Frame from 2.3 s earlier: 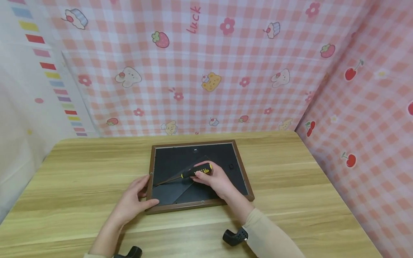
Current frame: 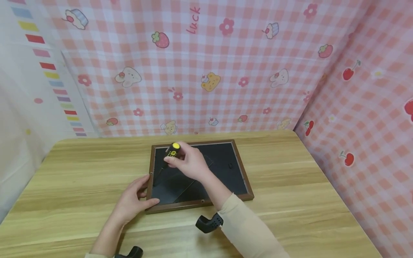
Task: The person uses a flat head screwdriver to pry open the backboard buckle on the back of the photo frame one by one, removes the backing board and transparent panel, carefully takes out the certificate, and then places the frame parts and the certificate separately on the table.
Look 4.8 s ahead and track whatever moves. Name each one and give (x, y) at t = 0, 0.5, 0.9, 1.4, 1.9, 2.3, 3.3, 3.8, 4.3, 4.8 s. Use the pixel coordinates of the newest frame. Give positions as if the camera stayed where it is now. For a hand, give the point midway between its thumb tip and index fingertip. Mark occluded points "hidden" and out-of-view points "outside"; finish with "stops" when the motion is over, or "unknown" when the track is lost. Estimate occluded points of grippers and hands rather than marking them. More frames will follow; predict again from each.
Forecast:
brown wooden photo frame with black backing: (198, 174) (198, 174) (198, 174) (198, 174) (198, 175) (198, 174) (200, 175) (207, 179) stops
black and yellow screwdriver: (167, 160) (174, 166) (171, 166) (161, 164) (152, 164) (148, 165) (178, 168) (193, 154) stops
left hand: (157, 184) (157, 184) (157, 183) (157, 184) (158, 184) (158, 183) (159, 185) (165, 187) stops
right hand: (168, 154) (179, 159) (174, 161) (162, 159) (151, 159) (145, 158) (183, 158) (200, 150) stops

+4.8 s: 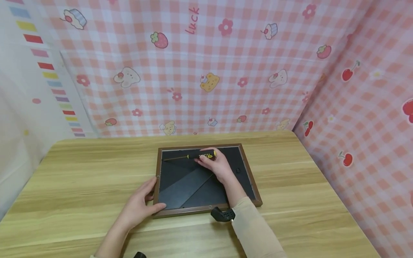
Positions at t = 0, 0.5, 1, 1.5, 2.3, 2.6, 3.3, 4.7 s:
black and yellow screwdriver: (190, 156) (189, 156) (181, 145) (167, 140) (161, 140) (164, 142) (187, 149) (246, 193)
left hand: (163, 187) (163, 187) (163, 187) (163, 187) (163, 187) (163, 187) (163, 187) (166, 152)
right hand: (200, 153) (198, 152) (186, 139) (168, 133) (160, 135) (163, 136) (194, 144) (257, 191)

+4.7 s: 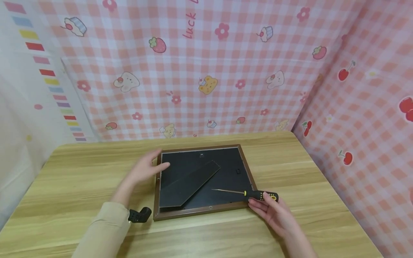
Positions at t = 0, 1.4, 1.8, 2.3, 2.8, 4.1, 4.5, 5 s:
brown wooden photo frame with black backing: (203, 181) (198, 181) (199, 182) (200, 183) (197, 186) (196, 181) stops
black and yellow screwdriver: (246, 193) (243, 166) (236, 176) (219, 188) (223, 177) (218, 162) (217, 160) (199, 184)
left hand: (166, 154) (155, 184) (153, 174) (157, 167) (155, 181) (164, 206) (166, 190) (165, 190)
right hand: (256, 191) (253, 166) (245, 174) (231, 185) (234, 175) (229, 157) (229, 153) (210, 174)

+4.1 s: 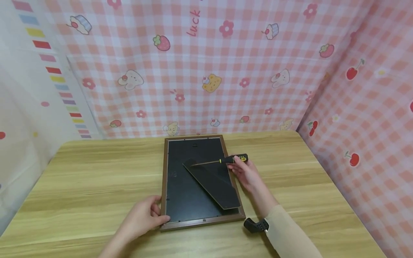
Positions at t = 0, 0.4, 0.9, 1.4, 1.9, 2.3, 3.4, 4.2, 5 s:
black and yellow screwdriver: (221, 161) (220, 160) (202, 183) (201, 188) (200, 189) (199, 189) (196, 188) (185, 182) (167, 176)
left hand: (167, 204) (169, 188) (168, 188) stops
right hand: (232, 156) (232, 152) (212, 173) (211, 179) (210, 180) (210, 181) (205, 181) (189, 176) (165, 171)

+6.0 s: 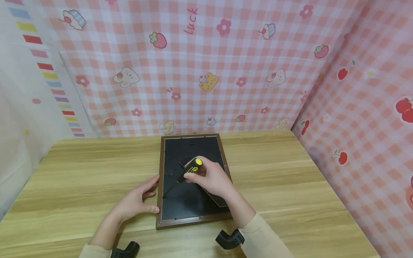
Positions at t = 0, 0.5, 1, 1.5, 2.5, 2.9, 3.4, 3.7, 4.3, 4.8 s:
black and yellow screwdriver: (182, 178) (202, 176) (202, 146) (194, 139) (191, 147) (191, 147) (185, 142) (177, 138) (163, 133) (161, 133)
left hand: (162, 189) (162, 183) (164, 171) stops
right hand: (186, 171) (210, 167) (209, 141) (202, 136) (200, 144) (199, 144) (190, 137) (181, 133) (161, 127) (157, 126)

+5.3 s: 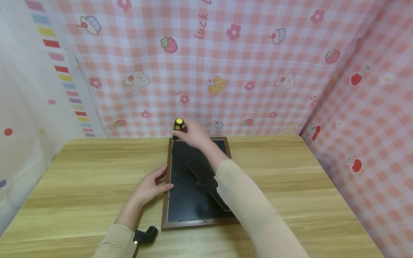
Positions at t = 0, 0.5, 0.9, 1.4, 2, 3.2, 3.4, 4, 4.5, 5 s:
black and yellow screwdriver: (176, 135) (205, 138) (232, 154) (266, 168) (314, 163) (301, 186) (300, 188) (299, 193) (298, 194) (297, 190)
right hand: (175, 130) (212, 132) (241, 150) (273, 170) (318, 159) (310, 172) (307, 175) (309, 183) stops

